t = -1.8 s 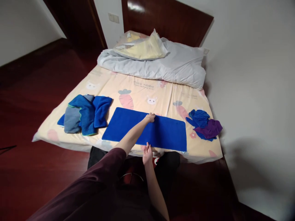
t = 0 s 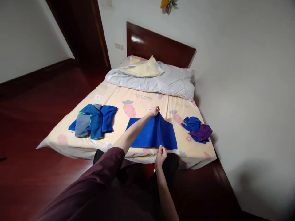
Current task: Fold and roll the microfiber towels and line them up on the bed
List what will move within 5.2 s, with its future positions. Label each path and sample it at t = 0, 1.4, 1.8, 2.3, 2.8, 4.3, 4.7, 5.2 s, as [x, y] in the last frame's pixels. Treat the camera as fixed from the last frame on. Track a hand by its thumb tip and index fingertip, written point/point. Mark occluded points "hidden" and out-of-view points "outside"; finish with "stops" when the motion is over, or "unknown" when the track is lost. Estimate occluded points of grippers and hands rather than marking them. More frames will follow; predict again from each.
blue microfiber towel: [155, 131] [150, 131] [137, 142] [145, 114] [142, 122] [140, 133] stops
left hand: [158, 111]/[160, 111] [119, 111]/[119, 104] [105, 120]/[104, 115] [130, 97]/[125, 95] [122, 129]/[121, 128] [120, 145]/[118, 144] [121, 146]/[118, 146] [125, 135]/[122, 136]

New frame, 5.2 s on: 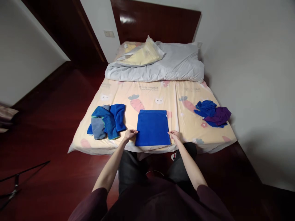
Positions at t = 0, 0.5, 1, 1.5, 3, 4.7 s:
blue microfiber towel: [153, 128] [153, 127] [153, 128] [153, 126] [153, 120] [152, 123]
left hand: [140, 132]/[137, 132] [141, 116]/[139, 116] [141, 112]/[141, 112] [141, 109]/[141, 109] [149, 120]/[148, 114] unknown
right hand: [167, 132]/[171, 133] [164, 117]/[168, 119] [164, 111]/[168, 113] [166, 108]/[169, 110] [157, 119]/[158, 113] [168, 137]/[168, 138]

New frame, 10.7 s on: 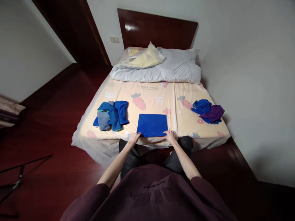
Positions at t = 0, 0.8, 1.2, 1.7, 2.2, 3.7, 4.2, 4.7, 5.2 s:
left hand: [138, 136]/[141, 134] [137, 131]/[136, 132] [137, 130]/[136, 131] [136, 131]/[136, 132] [137, 132]/[136, 132] [137, 133]/[139, 129] [139, 131]/[139, 129] [136, 128]/[137, 129] [136, 128]/[136, 129]
right hand: [166, 135]/[162, 133] [166, 130]/[169, 134] [166, 129]/[169, 134] [165, 130]/[169, 134] [165, 131]/[167, 133] [165, 132]/[163, 129] [164, 130]/[164, 130] [164, 128]/[167, 131] [165, 128]/[166, 128]

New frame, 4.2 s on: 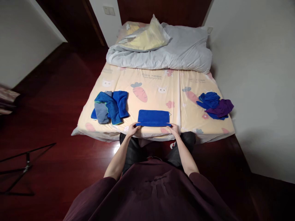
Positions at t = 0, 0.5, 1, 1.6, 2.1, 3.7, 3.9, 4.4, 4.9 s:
blue microfiber towel: [154, 118] [154, 121] [153, 121] [153, 122] [153, 123] [153, 126] stops
left hand: [140, 126]/[140, 124] [138, 123]/[138, 124] [137, 123]/[137, 123] [137, 124]/[136, 124] [138, 126]/[137, 125] [138, 130]/[139, 127] [139, 129]/[138, 129] [137, 127]/[135, 126] [136, 127]/[134, 126]

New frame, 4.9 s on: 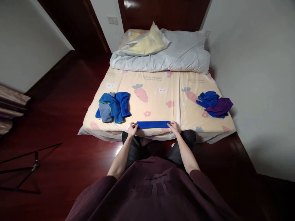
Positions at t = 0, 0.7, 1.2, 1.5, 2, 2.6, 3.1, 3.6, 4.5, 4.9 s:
blue microfiber towel: [153, 125] [152, 124] [153, 122] [155, 119] [142, 105] [123, 107] [123, 106] stops
left hand: [138, 125]/[135, 125] [151, 128]/[150, 129] unknown
right hand: [168, 124]/[171, 124] [162, 124]/[161, 120] [161, 125]/[162, 120] [160, 127]/[162, 119] [139, 113]/[142, 107] [120, 113]/[123, 110] [120, 115]/[122, 110] [125, 118]/[128, 104] [137, 124]/[141, 113] [182, 117]/[185, 114]

